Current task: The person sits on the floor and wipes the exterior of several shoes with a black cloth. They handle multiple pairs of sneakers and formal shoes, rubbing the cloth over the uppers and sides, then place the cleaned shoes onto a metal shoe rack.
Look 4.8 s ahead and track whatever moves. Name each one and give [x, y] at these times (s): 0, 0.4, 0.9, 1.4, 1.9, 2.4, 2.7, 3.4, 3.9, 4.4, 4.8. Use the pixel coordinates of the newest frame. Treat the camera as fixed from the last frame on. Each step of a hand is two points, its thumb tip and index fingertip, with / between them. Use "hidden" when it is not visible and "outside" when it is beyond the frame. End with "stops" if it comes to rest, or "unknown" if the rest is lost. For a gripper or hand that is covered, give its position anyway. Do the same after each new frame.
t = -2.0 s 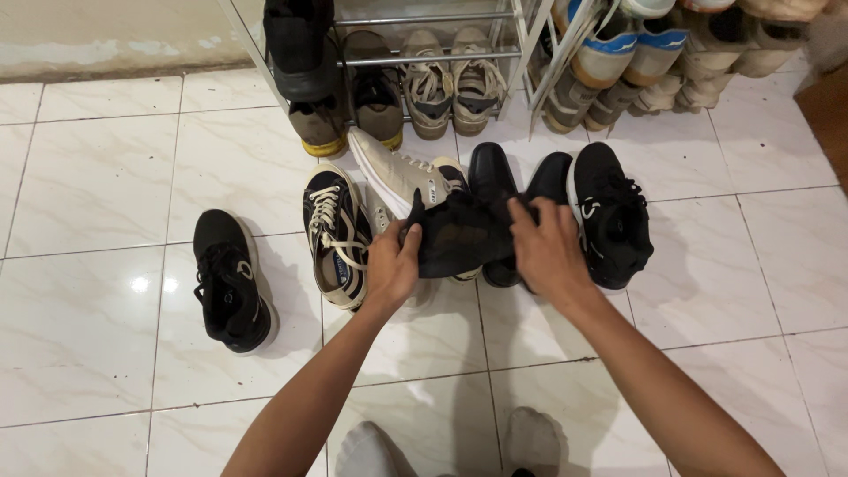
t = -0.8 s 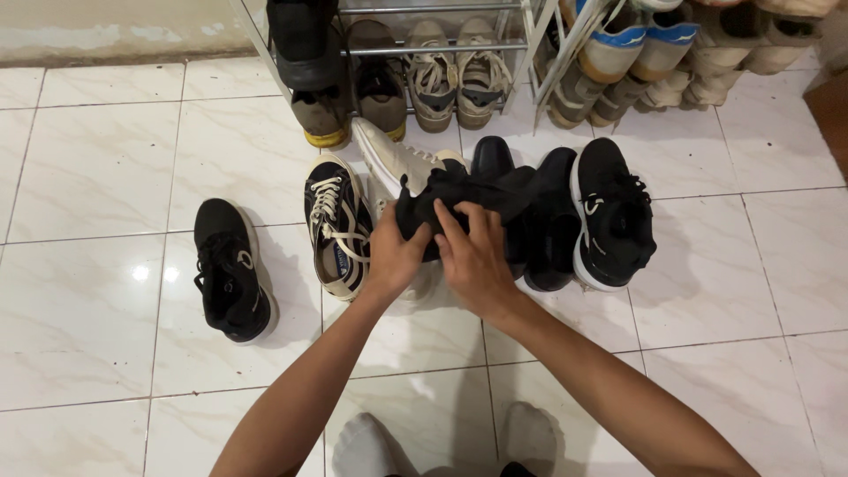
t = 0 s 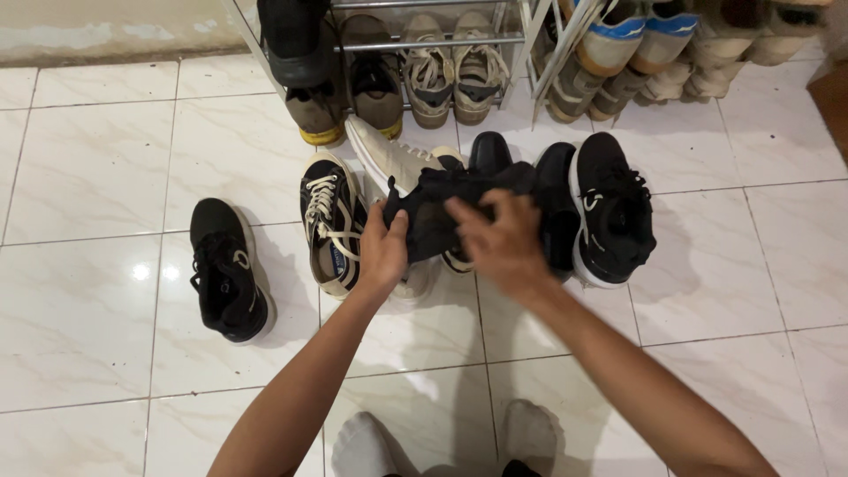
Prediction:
all-black sneaker: [453, 209] [455, 213] [456, 209] [456, 205] [457, 213] [460, 214] [463, 200] [466, 200] [476, 212] [467, 216] [466, 218]
small black cleaning cloth: [482, 212] [516, 197] [521, 201] [466, 231] [510, 191] [535, 189] [466, 223] [482, 215] [545, 202] [493, 220] [519, 209]
left hand: [401, 212]/[391, 202] [402, 209]/[395, 201] [401, 208]/[398, 202] [399, 210]/[397, 205] [408, 204]/[401, 193] [409, 206]/[397, 186] [424, 214]/[424, 186] [442, 206]/[425, 190] [431, 207]/[419, 190] [432, 214]/[428, 198] [428, 203]/[418, 196]
right hand: [464, 230]/[452, 201] [497, 218]/[496, 189] [501, 217]/[493, 191] [452, 250]/[443, 223] [493, 210]/[495, 185] [521, 202]/[524, 176] [449, 243]/[446, 215] [463, 235]/[466, 209] [535, 215]/[542, 189] [481, 240]/[475, 215] [502, 229]/[504, 214]

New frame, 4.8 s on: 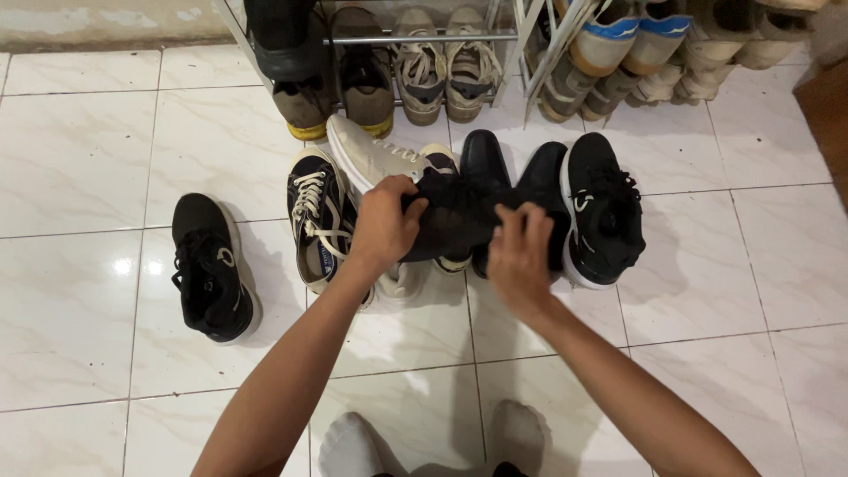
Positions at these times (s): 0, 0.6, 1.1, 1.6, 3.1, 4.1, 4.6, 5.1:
all-black sneaker: [461, 217] [450, 217] [456, 216] [453, 216] [468, 191] [460, 199] [478, 193] [480, 195]
small black cleaning cloth: [514, 209] [506, 215] [472, 246] [527, 207] [538, 164] [495, 174] [520, 169] [521, 173]
left hand: [423, 201]/[413, 193] [419, 198]/[413, 190] [416, 197]/[411, 191] [415, 196]/[409, 190] [456, 224]/[402, 139] [484, 226]/[445, 150] [502, 235]/[468, 153] [499, 226]/[460, 150]
right hand: [497, 228]/[500, 213] [496, 231]/[491, 208] [462, 263]/[453, 244] [522, 223]/[519, 203] [536, 164]/[534, 142] [466, 203]/[463, 152] [499, 173]/[499, 142] [504, 192]/[506, 163]

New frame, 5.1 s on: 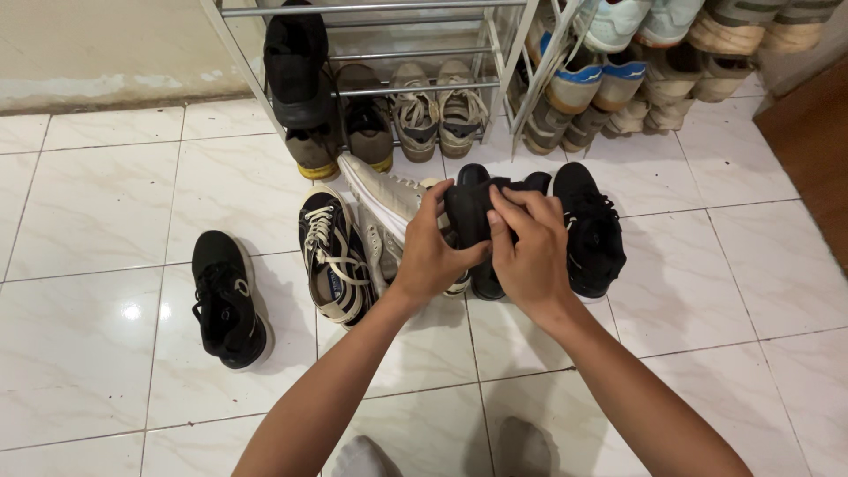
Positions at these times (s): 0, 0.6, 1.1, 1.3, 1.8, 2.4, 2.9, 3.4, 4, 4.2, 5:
all-black sneaker: [472, 217] [464, 219] [459, 218] [469, 222] [454, 220] [444, 207] [455, 214] [420, 142] [357, 56] [356, 53] [356, 61]
small black cleaning cloth: [506, 196] [498, 203] [496, 198] [521, 193] [489, 203] [525, 216] [493, 222] [455, 145] [381, 30] [375, 23] [372, 73]
left hand: [490, 244]/[452, 180] [484, 255]/[447, 182] [471, 255]/[444, 184] [465, 255]/[437, 188] [458, 258]/[429, 185] [432, 253]/[391, 193] [454, 291]/[410, 240] [424, 216]/[378, 151] [360, 93]/[296, 46] [352, 101]/[301, 46] [306, 99]/[266, 55]
right hand: [492, 213]/[492, 188] [485, 200]/[479, 183] [486, 205]/[483, 184] [510, 189]/[507, 179] [474, 209]/[472, 186] [526, 220]/[528, 197] [477, 227]/[485, 208] [429, 161]/[441, 125] [355, 28]/[368, 10] [353, 27]/[366, 9] [334, 101]/[365, 56]

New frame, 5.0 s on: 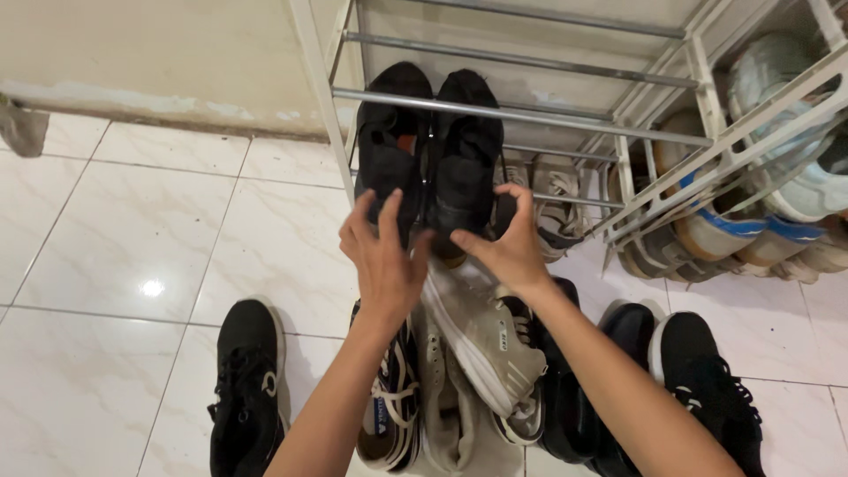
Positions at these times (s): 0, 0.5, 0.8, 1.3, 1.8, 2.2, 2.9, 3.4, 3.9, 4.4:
small black cleaning cloth: [505, 212] [492, 215] [520, 286] [590, 390] [525, 401] [499, 397] [518, 408] [649, 442] [735, 465] [777, 463]
beige sneaker with white sole: [485, 334] [485, 334] [485, 334] [485, 334] [493, 332] [490, 333] [470, 327] [470, 344] stops
black sneaker with white sole and logo: [709, 395] [709, 395] [709, 395] [709, 395] [709, 395] [709, 395] [709, 395] [709, 395] [705, 391] [807, 430]
left hand: [425, 234]/[395, 189] [393, 236]/[379, 195] [454, 290]/[431, 253] [592, 443]/[580, 343] [524, 435]/[513, 375] [507, 423]/[487, 372] [515, 435]/[504, 382] [652, 467]/[651, 410] outside/[735, 446] outside/[787, 440]
right hand: [453, 235]/[499, 188] [447, 237]/[489, 193] [504, 272]/[507, 249] [600, 397]/[586, 354] [564, 423]/[584, 376] [529, 425]/[555, 379] [538, 445]/[546, 398] [720, 453]/[762, 431] outside outside

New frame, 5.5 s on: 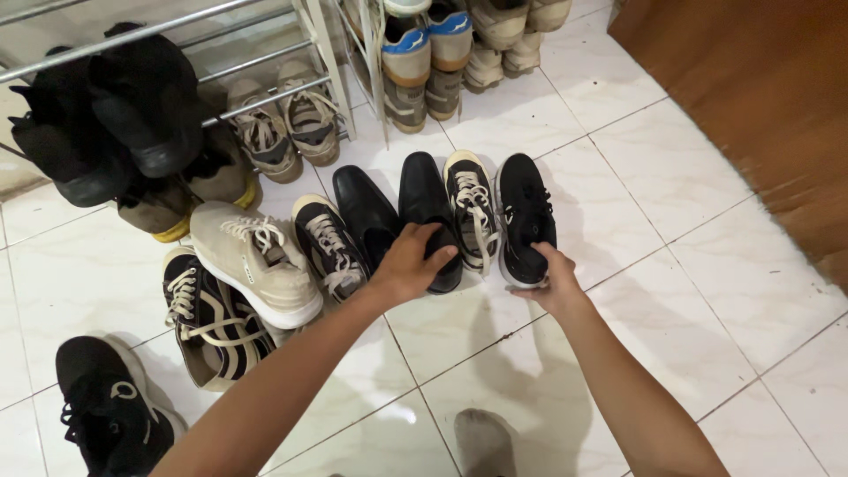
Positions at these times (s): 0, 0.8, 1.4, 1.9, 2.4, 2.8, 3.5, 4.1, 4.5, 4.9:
small black cleaning cloth: [439, 244] [366, 247] [407, 253] [411, 250] [428, 220] [385, 237] [374, 242] [461, 220] [385, 231] [439, 203]
black sneaker with white sole and logo: [525, 220] [416, 240] [420, 263] [406, 255] [399, 261] [414, 240] [417, 233] [403, 243] [411, 234] [398, 248]
left hand: [451, 250]/[436, 225] [382, 256]/[351, 219] [419, 279]/[402, 233] [406, 281]/[388, 228] [368, 261]/[358, 236] [363, 263]/[353, 240] [356, 262]/[348, 239] [360, 262]/[349, 238] [350, 263]/[348, 240] [352, 263]/[347, 240]
right hand: [534, 242]/[530, 247] [453, 296]/[474, 228] [461, 293]/[442, 228] [424, 276]/[428, 239] [429, 240]/[432, 208] [387, 263]/[387, 233] [391, 264]/[385, 238] [450, 218]/[452, 206] [391, 254]/[386, 238] [440, 219]/[439, 192]

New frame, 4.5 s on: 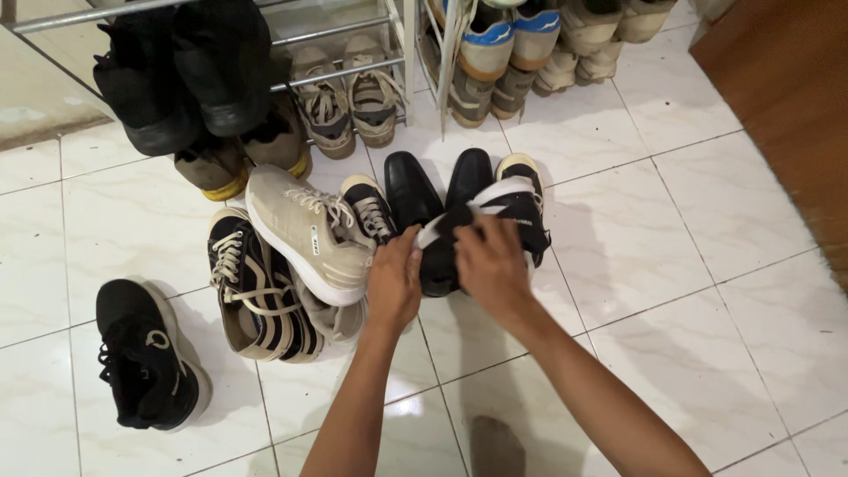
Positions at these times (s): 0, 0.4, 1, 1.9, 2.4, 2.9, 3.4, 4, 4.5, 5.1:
small black cleaning cloth: [457, 223] [516, 203] [534, 196] [507, 200] [429, 234] [495, 210] [472, 223] [515, 193] [448, 219] [535, 190]
black sneaker with white sole and logo: [488, 231] [472, 243] [473, 246] [470, 253] [491, 240] [470, 260] [466, 252] [471, 251] [496, 241] [479, 250]
right hand: [460, 247]/[458, 231] [515, 219]/[519, 192] [531, 214]/[538, 188] [508, 222]/[509, 200] [437, 249]/[437, 225] [495, 227]/[487, 209] [473, 234]/[465, 218] [515, 215]/[511, 199] [450, 239]/[442, 224] [531, 208]/[531, 195]

